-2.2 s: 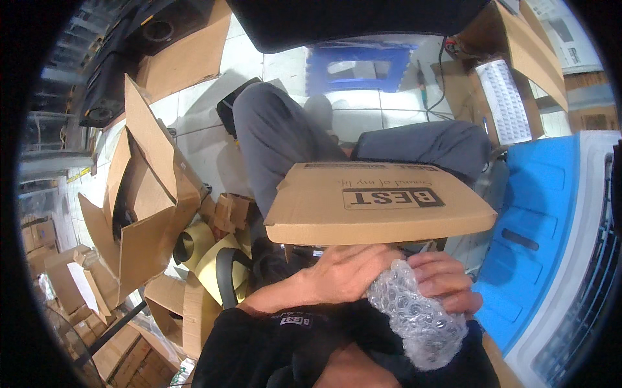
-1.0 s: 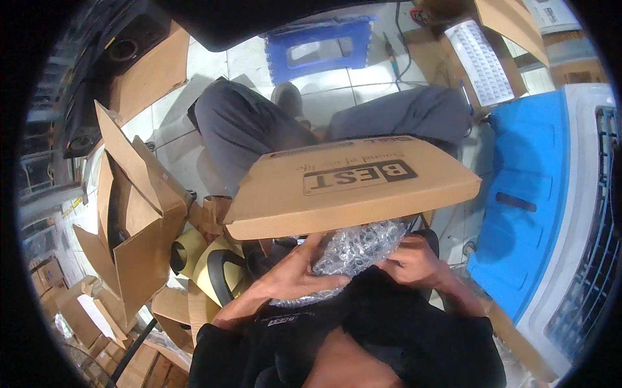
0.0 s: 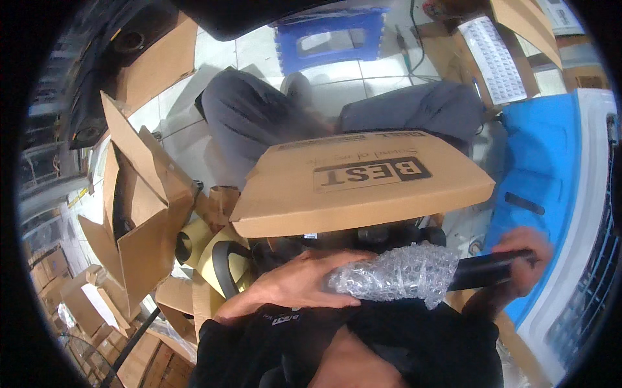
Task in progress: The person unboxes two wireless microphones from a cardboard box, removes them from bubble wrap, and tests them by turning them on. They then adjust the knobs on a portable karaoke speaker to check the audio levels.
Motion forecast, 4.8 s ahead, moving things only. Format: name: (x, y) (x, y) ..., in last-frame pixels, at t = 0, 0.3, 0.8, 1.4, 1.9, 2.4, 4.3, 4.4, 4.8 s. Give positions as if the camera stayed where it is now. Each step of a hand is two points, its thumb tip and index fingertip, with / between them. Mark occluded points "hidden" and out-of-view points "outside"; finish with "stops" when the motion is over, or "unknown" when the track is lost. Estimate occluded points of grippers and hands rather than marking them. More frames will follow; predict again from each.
bubble wrap sleeve: (397, 275) (375, 271) (324, 296) (302, 317) (303, 317) (337, 313) hidden hidden hidden
black wireless microphone: (457, 273) (525, 283) (283, 316) (271, 299) (267, 305) (325, 276) (258, 251) (257, 251) (245, 242)
black microphone battery cover: (496, 269) (557, 277) (363, 309) (346, 290) (371, 289) (397, 320) hidden hidden hidden
left hand: (349, 302)/(365, 259) (341, 295)/(336, 278) (262, 361)/(249, 315) (211, 338)/(219, 282) (216, 353)/(217, 292) (278, 375)/(248, 321) (175, 342)/(123, 241) (176, 344)/(123, 245) (168, 331)/(126, 229)
right hand: (514, 264)/(507, 242) (576, 269)/(558, 258) (381, 313)/(359, 291) (366, 314)/(356, 277) (375, 308)/(351, 270) (366, 328)/(366, 299) (352, 206)/(352, 178) (343, 205)/(342, 176) (348, 191)/(356, 154)

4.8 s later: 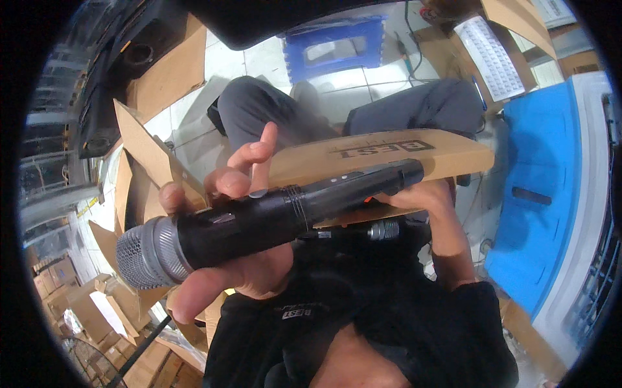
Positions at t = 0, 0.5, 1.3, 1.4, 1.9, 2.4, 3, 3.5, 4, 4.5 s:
black wireless microphone: (267, 218) (258, 206) (208, 275) (209, 274) (205, 266) (228, 220) (245, 221) (251, 221) (243, 230) (239, 241)
purple battery: hidden hidden hidden hidden hidden hidden (304, 259) (308, 261) (295, 259) (264, 274)
left hand: (183, 314)/(155, 196) (178, 308)/(167, 177) (149, 290)/(185, 249) (149, 278)/(184, 246) (151, 280)/(186, 237) (197, 215)/(208, 195) (227, 205)/(233, 197) (238, 205)/(239, 197) (226, 221)/(234, 208) (222, 226)/(227, 201)
right hand: (360, 186)/(365, 152) (378, 185)/(372, 162) (348, 214)/(339, 196) (345, 214)/(338, 200) (355, 203)/(346, 187) (346, 205)/(334, 185) (308, 277)/(293, 251) (330, 286)/(296, 243) (316, 270)/(305, 252) (468, 205)/(474, 203)

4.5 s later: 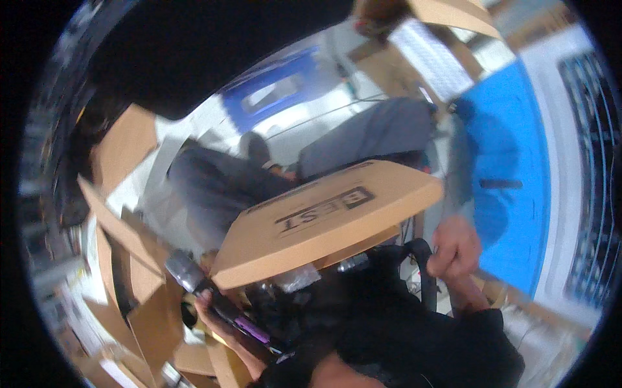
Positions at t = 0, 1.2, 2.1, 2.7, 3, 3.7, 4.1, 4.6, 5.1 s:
BEST cardboard box: (328, 226) (503, 217) (447, 225) (455, 214) stops
black wireless microphone: (222, 305) (432, 211) (350, 226) (320, 207) (306, 192) (226, 235) (277, 231) (291, 222) (293, 212)
black wireless microphone with orange button: (326, 272) (326, 272) (326, 272) (326, 272) (326, 272) (324, 261) (338, 216) (313, 180) (328, 165)
purple battery: (252, 330) (437, 265) (358, 268) (326, 243) (317, 237) (257, 264) (280, 269) (302, 260) (305, 249)
left hand: (203, 295)/(202, 270) (450, 215)/(444, 177) (364, 239)/(376, 226) (334, 202)/(333, 196) (315, 194)/(322, 178) (212, 225)/(214, 193) (301, 234)/(298, 213) (314, 232)/(314, 213) (312, 203)/(313, 190)
right hand: (426, 233)/(431, 229) (482, 257)/(483, 254) (421, 260)/(428, 263) (466, 237)/(471, 235) (410, 203)/(413, 197) (353, 262)/(347, 238) (355, 207)/(338, 174) (309, 146)/(288, 124) (321, 163)/(314, 155)

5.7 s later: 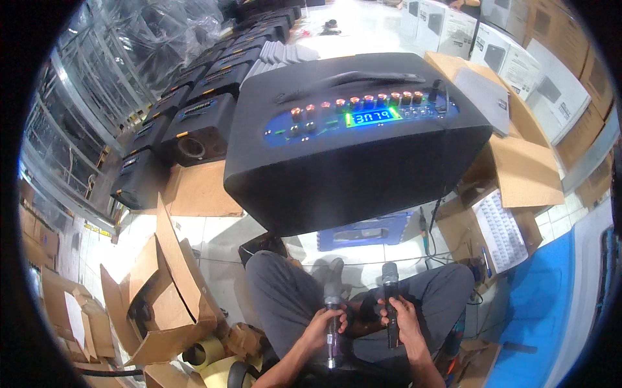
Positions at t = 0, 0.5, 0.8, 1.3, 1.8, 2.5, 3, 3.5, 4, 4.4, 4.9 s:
black wireless microphone: (331, 325) (334, 322) (335, 320) (333, 317) (332, 317) (335, 319) (339, 312) (336, 309) stops
black wireless microphone with orange button: (391, 303) (393, 300) (392, 299) (385, 296) (392, 292) (392, 296) (407, 301) (402, 304) (402, 306) (401, 305) (397, 302)
left hand: (340, 311)/(345, 308) (342, 310)/(346, 307) (340, 308)/(344, 305) (340, 307)/(344, 306) (339, 307)/(344, 302) (338, 311)/(344, 302) (348, 322)/(348, 299) (348, 318)/(340, 295) (349, 321)/(342, 300) (350, 326)/(339, 296) (347, 327)/(339, 298)
right hand: (392, 300)/(387, 300) (395, 296)/(389, 297) (394, 294)/(387, 296) (384, 307)/(377, 298) (388, 307)/(383, 291) (382, 316)/(384, 292) (394, 323)/(396, 305) (391, 325)/(396, 300) stops

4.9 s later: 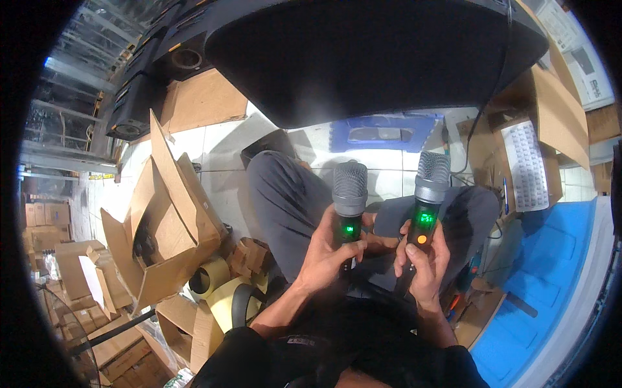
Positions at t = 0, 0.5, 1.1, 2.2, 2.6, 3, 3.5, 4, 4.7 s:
black wireless microphone: (348, 225) (345, 241) (328, 230) (376, 275) (380, 289) (362, 304) (370, 299) (350, 302) (367, 301)
black wireless microphone with orange button: (424, 220) (370, 222) (359, 261) (423, 299) (426, 322) (411, 338) (419, 331) (400, 334) (414, 335)
purple battery: hidden hidden (365, 234) (376, 188) (382, 202) (365, 215) (372, 213) (349, 216) (369, 219)
left hand: (363, 246)/(355, 208) (350, 267)/(364, 221) (368, 281)/(369, 243) (466, 290)/(427, 269) (463, 308)/(409, 278) (455, 328)/(381, 290) (434, 315)/(389, 294) (448, 322)/(376, 286) (457, 330)/(399, 288)
right hand: (409, 245)/(418, 210) (371, 243)/(382, 208) (429, 211)/(433, 198) (417, 204)/(425, 193) (540, 76)/(540, 62) outside outside outside outside

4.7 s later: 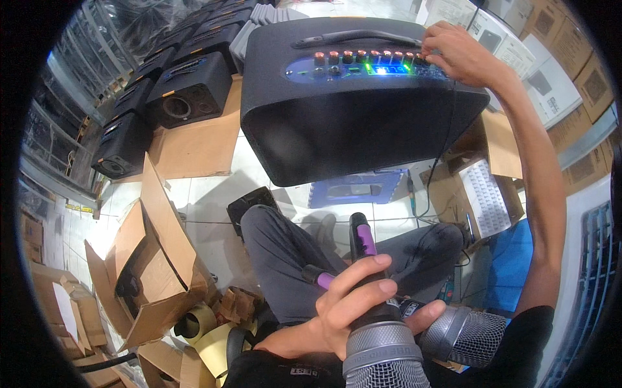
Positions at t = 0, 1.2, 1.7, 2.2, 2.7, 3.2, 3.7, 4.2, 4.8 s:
black wireless microphone: (372, 296) (382, 286) (378, 228) (397, 221) (403, 217) (399, 220) (396, 230) (395, 230) (391, 236)
black wireless microphone with orange button: (410, 312) (431, 305) (424, 247) (441, 247) (445, 241) (442, 248) (437, 258) (436, 257) (431, 264)
purple battery: (366, 241) (378, 220) hidden hidden hidden hidden hidden hidden hidden
left hand: (440, 307)/(393, 278) (448, 288)/(392, 257) (427, 230)/(391, 192) (432, 233)/(417, 196) (436, 225)/(427, 200) (432, 230)/(417, 199) (428, 240)/(401, 203) (428, 234)/(407, 204) (424, 246)/(393, 207)
right hand: (430, 56)/(429, 51) (417, 67)/(420, 61) (443, 54)/(439, 50) (422, 71)/(422, 66) (419, 69)/(421, 69) (436, 68)/(430, 65) (429, 71)/(431, 66) (418, 71)/(419, 67) (412, 67)/(410, 63)

